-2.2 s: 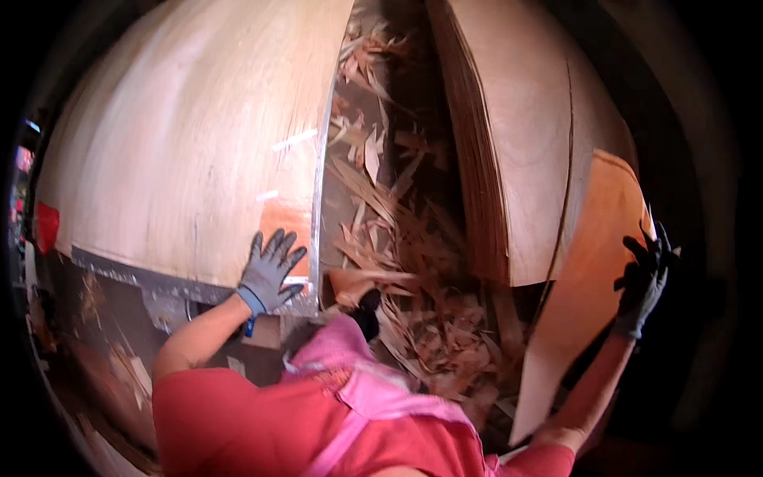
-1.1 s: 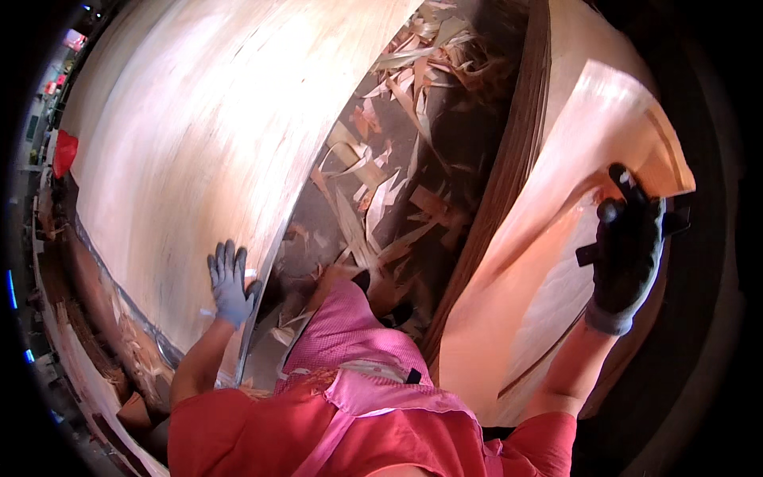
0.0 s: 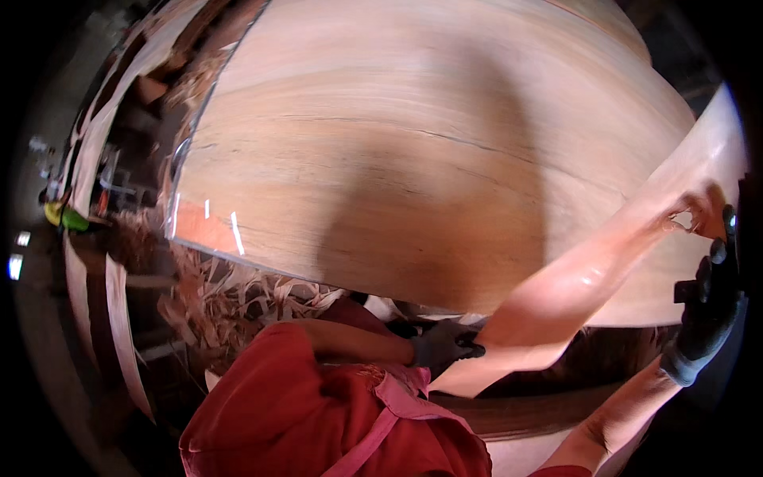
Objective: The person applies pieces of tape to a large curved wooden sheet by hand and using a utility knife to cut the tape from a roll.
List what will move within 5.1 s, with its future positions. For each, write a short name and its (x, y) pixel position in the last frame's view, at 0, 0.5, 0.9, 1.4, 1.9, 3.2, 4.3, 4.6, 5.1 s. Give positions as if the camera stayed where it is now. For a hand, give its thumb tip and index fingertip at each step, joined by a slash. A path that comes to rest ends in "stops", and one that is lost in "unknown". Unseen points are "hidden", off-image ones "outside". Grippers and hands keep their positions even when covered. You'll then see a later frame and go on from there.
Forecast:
reddish wood veneer sheet: (596, 268) (366, 92) (263, 55) (418, 130) (432, 161) (320, 160) (319, 153) (348, 167) (375, 167)
black utility knife: (697, 291) (671, 120) (611, 22) (588, 231) (540, 216) (505, 162) (484, 169) (489, 165) (496, 159)
left hand: (477, 350)/(480, 340) (308, 123)/(317, 108) (199, 31)/(195, 34) (343, 86)/(348, 80) (347, 112)/(353, 114) (241, 123)/(244, 119) (258, 135)/(237, 128) (255, 138)/(238, 130) (243, 140)/(226, 132)

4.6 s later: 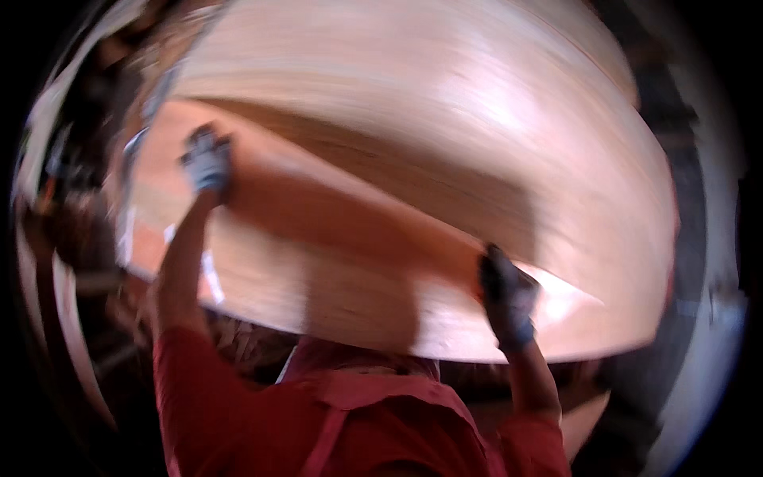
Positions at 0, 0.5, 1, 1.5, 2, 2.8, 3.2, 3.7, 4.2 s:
reddish wood veneer sheet: (340, 215) (375, 209) (383, 201) (341, 185) (313, 174) (308, 166) (305, 172) (243, 162) (224, 163)
black utility knife: (493, 234) (498, 223) (499, 196) hidden hidden hidden hidden hidden hidden
left hand: (218, 145)/(198, 131) (202, 143)/(183, 130) (209, 139)/(187, 123) (222, 135)/(199, 124) (227, 132)/(202, 123) (230, 129)/(205, 114) (225, 132)/(202, 118) (214, 131)/(203, 115) (189, 140)/(177, 119)
right hand: (480, 272)/(484, 249) (494, 221)/(502, 215) (494, 195)/(500, 184) (473, 213)/(479, 198) (482, 215)/(488, 196) (484, 216)/(489, 196) (483, 213)/(483, 198) (343, 174)/(336, 153) (347, 177)/(338, 154)

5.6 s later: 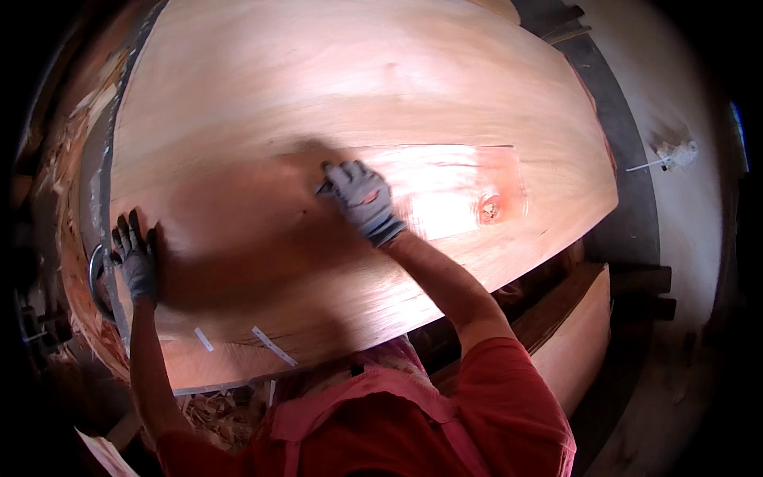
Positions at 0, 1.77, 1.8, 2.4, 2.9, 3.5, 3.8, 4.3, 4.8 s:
reddish wood veneer sheet: (298, 203) (206, 227) stops
black utility knife: (328, 187) (279, 217) (262, 221) (145, 276) (140, 283) (208, 251) (202, 263) (221, 241) (252, 251)
left hand: (150, 233)/(132, 211) (136, 269)/(125, 224) (136, 270)/(125, 224) (131, 264)/(130, 219) (134, 260)/(127, 217) (133, 251)/(126, 215) (147, 265)/(130, 223) (140, 267)/(113, 235) (215, 214)/(202, 188)
right hand: (327, 188)/(328, 168) (269, 215)/(259, 201) (252, 225)/(239, 211) (154, 277)/(138, 281) (146, 280)/(130, 286) (206, 262)/(183, 268) (209, 265)/(186, 270) (234, 247)/(211, 251) (269, 241)/(243, 249)

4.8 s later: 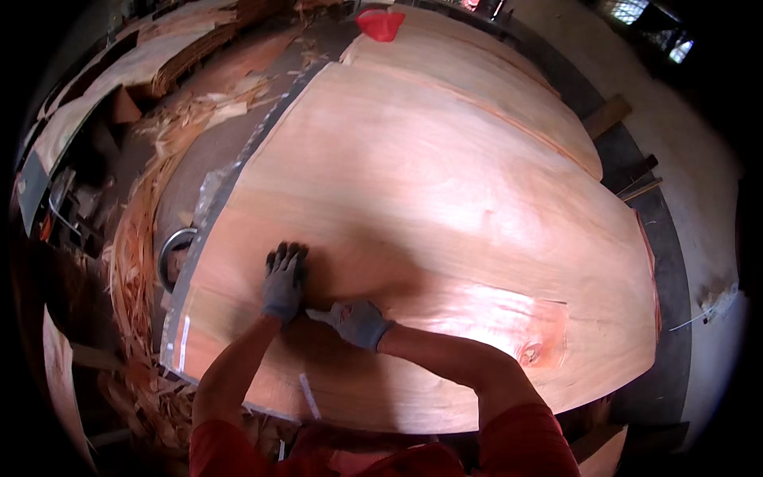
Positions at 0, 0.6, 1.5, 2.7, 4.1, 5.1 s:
black utility knife: (322, 316) (390, 322) (531, 330) (518, 301) stops
left hand: (305, 272)/(304, 246) (358, 279)/(357, 255) (360, 281)/(362, 257) (379, 280)/(377, 254) (365, 464)/(356, 454) outside
right hand: (342, 316)/(317, 311) (402, 322)/(376, 318) (534, 336)/(517, 334) (521, 308)/(522, 299) (532, 294)/(528, 288) (490, 411)/(482, 407)

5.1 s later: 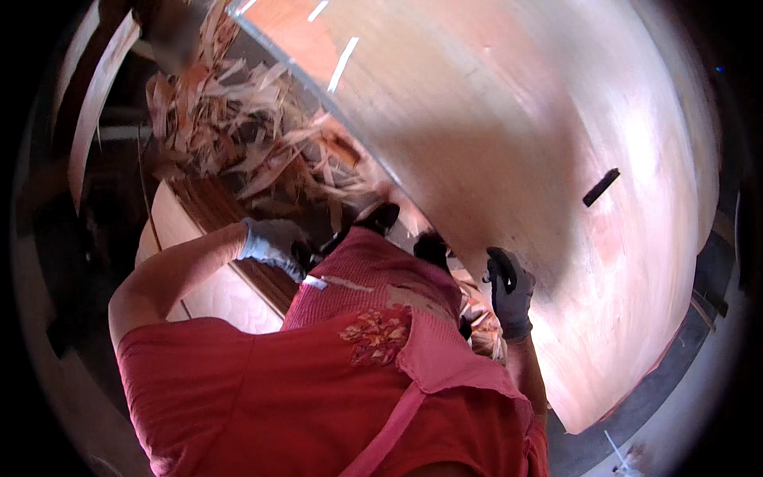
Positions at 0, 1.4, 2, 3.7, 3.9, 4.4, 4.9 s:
white paper tape strip: (328, 281) (548, 257) (542, 255) (454, 127) (463, 92) (459, 70) (354, 45)
left hand: (306, 281)/(315, 264) (576, 233)/(575, 236) (573, 237)/(564, 245) (481, 67)/(481, 78) (475, 74)/(473, 87) (446, 71)/(450, 83) (385, 14)/(390, 26)
right hand: (497, 266)/(494, 252) (582, 264)/(606, 254) (574, 259)/(585, 237) (496, 95)/(497, 55) (497, 100)/(490, 63) (482, 102)/(482, 62) (488, 101)/(474, 74)

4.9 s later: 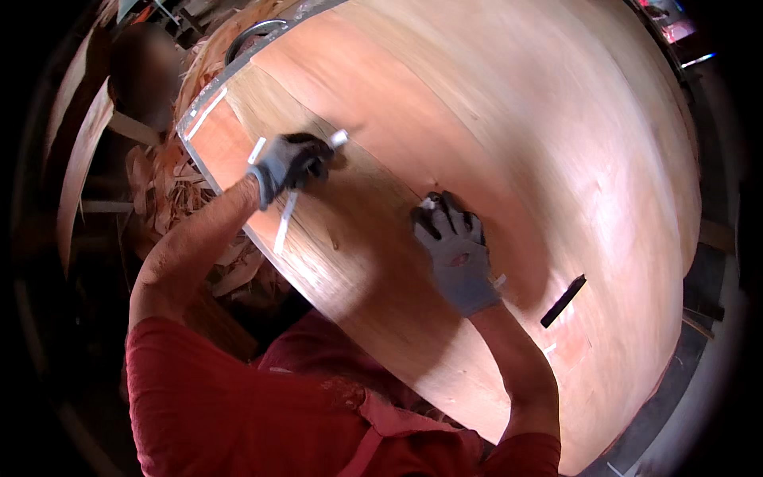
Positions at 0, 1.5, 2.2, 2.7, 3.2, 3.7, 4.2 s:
black utility knife: (563, 301) (563, 301) (563, 301) (589, 282) (593, 276) outside (356, 12)
white paper tape strip: (292, 200) (277, 112) (284, 104) (290, 99) stops
left hand: (323, 150)/(331, 162) (294, 110)/(298, 122) (259, 115)/(262, 115) (220, 198)/(225, 192) (211, 209)/(211, 203) (345, 46)/(335, 28) (350, 47)/(340, 24)
right hand: (433, 243)/(418, 214) (343, 160)/(331, 131) (313, 126)/(305, 103) (565, 265)/(589, 267) (584, 279)/(588, 265) (462, 30)/(466, 18) (370, 29)/(374, 18)

